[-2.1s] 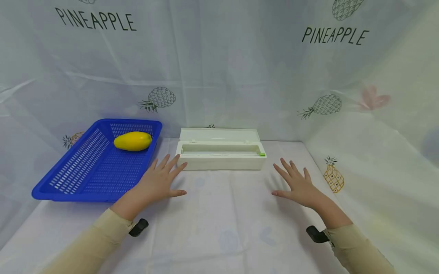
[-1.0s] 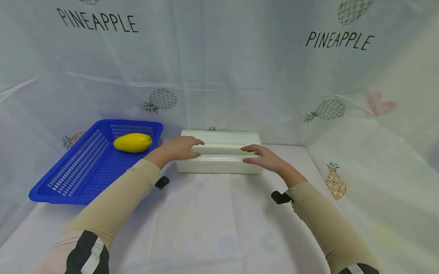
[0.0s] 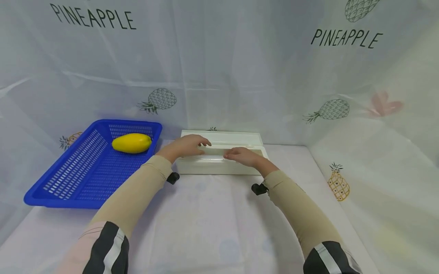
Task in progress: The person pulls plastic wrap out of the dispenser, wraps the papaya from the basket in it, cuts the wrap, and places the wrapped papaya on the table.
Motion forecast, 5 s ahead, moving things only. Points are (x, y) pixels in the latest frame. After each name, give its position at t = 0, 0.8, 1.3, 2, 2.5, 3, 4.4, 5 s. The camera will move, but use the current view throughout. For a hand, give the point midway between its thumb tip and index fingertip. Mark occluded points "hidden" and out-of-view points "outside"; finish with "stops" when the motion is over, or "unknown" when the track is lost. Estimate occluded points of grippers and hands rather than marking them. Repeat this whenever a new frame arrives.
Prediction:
clear plastic wrap: (217, 158) (220, 158) (219, 158) (221, 158) (218, 155) (216, 154) (225, 156) (225, 154)
left hand: (208, 151) (216, 155) (210, 155) (214, 155) (204, 153) (195, 149) (192, 153) (189, 150)
right hand: (225, 157) (228, 155) (225, 156) (228, 157) (229, 154) (231, 153) (259, 158) (260, 153)

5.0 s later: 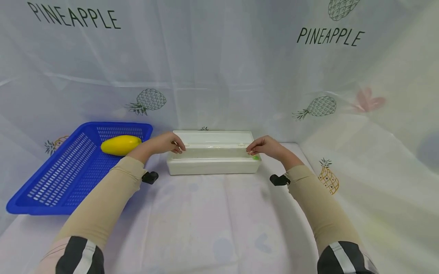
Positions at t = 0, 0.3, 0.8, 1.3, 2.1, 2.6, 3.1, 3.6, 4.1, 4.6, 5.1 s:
clear plastic wrap: (215, 153) (215, 151) (215, 149) (215, 142) (214, 139) (215, 135) (215, 132) (215, 129) (215, 124) (216, 120) (217, 118)
left hand: (180, 151) (180, 149) (181, 145) (181, 137) (178, 128) (175, 122) (174, 117) (173, 108) (171, 98) (171, 89) (170, 84)
right hand: (252, 151) (250, 150) (252, 142) (253, 134) (255, 123) (255, 116) (258, 111) (260, 104) (263, 95) (268, 89) (270, 85)

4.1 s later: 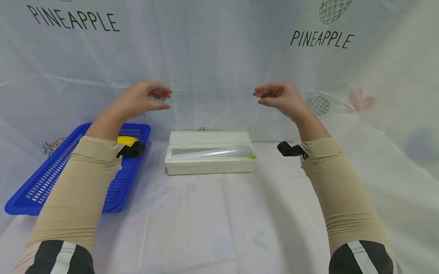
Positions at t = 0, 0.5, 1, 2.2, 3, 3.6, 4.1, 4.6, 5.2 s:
clear plastic wrap: (212, 124) (213, 120) (214, 118) (214, 130) (205, 157) (200, 166) (198, 167) (200, 171) (212, 184)
left hand: (169, 99) (169, 90) (168, 85) (162, 115) (151, 146) (157, 147) (157, 145) (154, 152) (155, 208)
right hand: (259, 95) (262, 90) (265, 86) (275, 111) (252, 161) (227, 199) (215, 208) (220, 209) (265, 209)

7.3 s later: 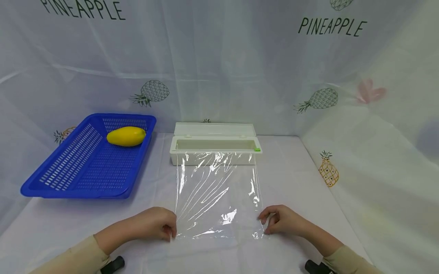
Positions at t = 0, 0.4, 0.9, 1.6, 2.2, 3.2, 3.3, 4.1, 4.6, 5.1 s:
yellow papaya: (126, 136) (126, 136) (126, 136) (126, 136) (126, 136) (129, 138) (129, 139) (116, 141) (126, 133) (160, 147)
left hand: (169, 243) (165, 240) (160, 215) (137, 154) (130, 134) (133, 139) (134, 140) (119, 143) (128, 136) (160, 153)
right hand: (265, 231) (268, 229) (269, 204) (248, 168) (224, 161) (220, 176) (220, 177) (219, 188) (222, 186) (221, 182)

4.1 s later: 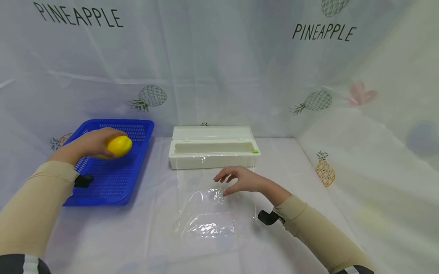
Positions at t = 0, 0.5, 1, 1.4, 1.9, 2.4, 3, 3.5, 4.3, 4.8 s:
yellow papaya: (115, 146) (126, 138) (161, 152) (197, 183) (211, 185) (217, 184) (217, 191) stops
left hand: (118, 147) (127, 140) (161, 157) (194, 187) (204, 192) (201, 188) (202, 194) (202, 193) (201, 189) (196, 193)
right hand: (219, 190) (221, 188) (221, 184) (216, 184) (223, 189) (231, 186) (231, 192) (232, 190) (233, 188) (235, 188)

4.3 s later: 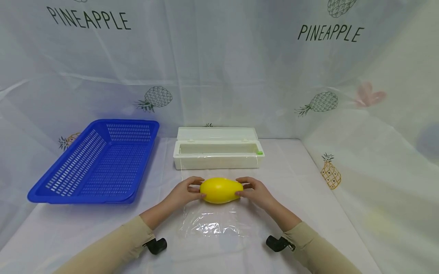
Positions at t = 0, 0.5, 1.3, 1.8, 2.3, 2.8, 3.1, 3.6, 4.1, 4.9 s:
clear plastic wrap: (221, 207) (221, 207) (221, 207) (221, 207) (222, 206) (221, 207) (221, 207) (221, 206) (220, 204) (220, 192)
left hand: (205, 190) (200, 193) (185, 240) (179, 244) (178, 246) (178, 244) (177, 243) (177, 242) (175, 232) (172, 210)
right hand: (236, 188) (239, 189) (263, 230) (270, 242) (271, 241) (272, 239) (273, 238) (272, 235) (273, 225) (273, 214)

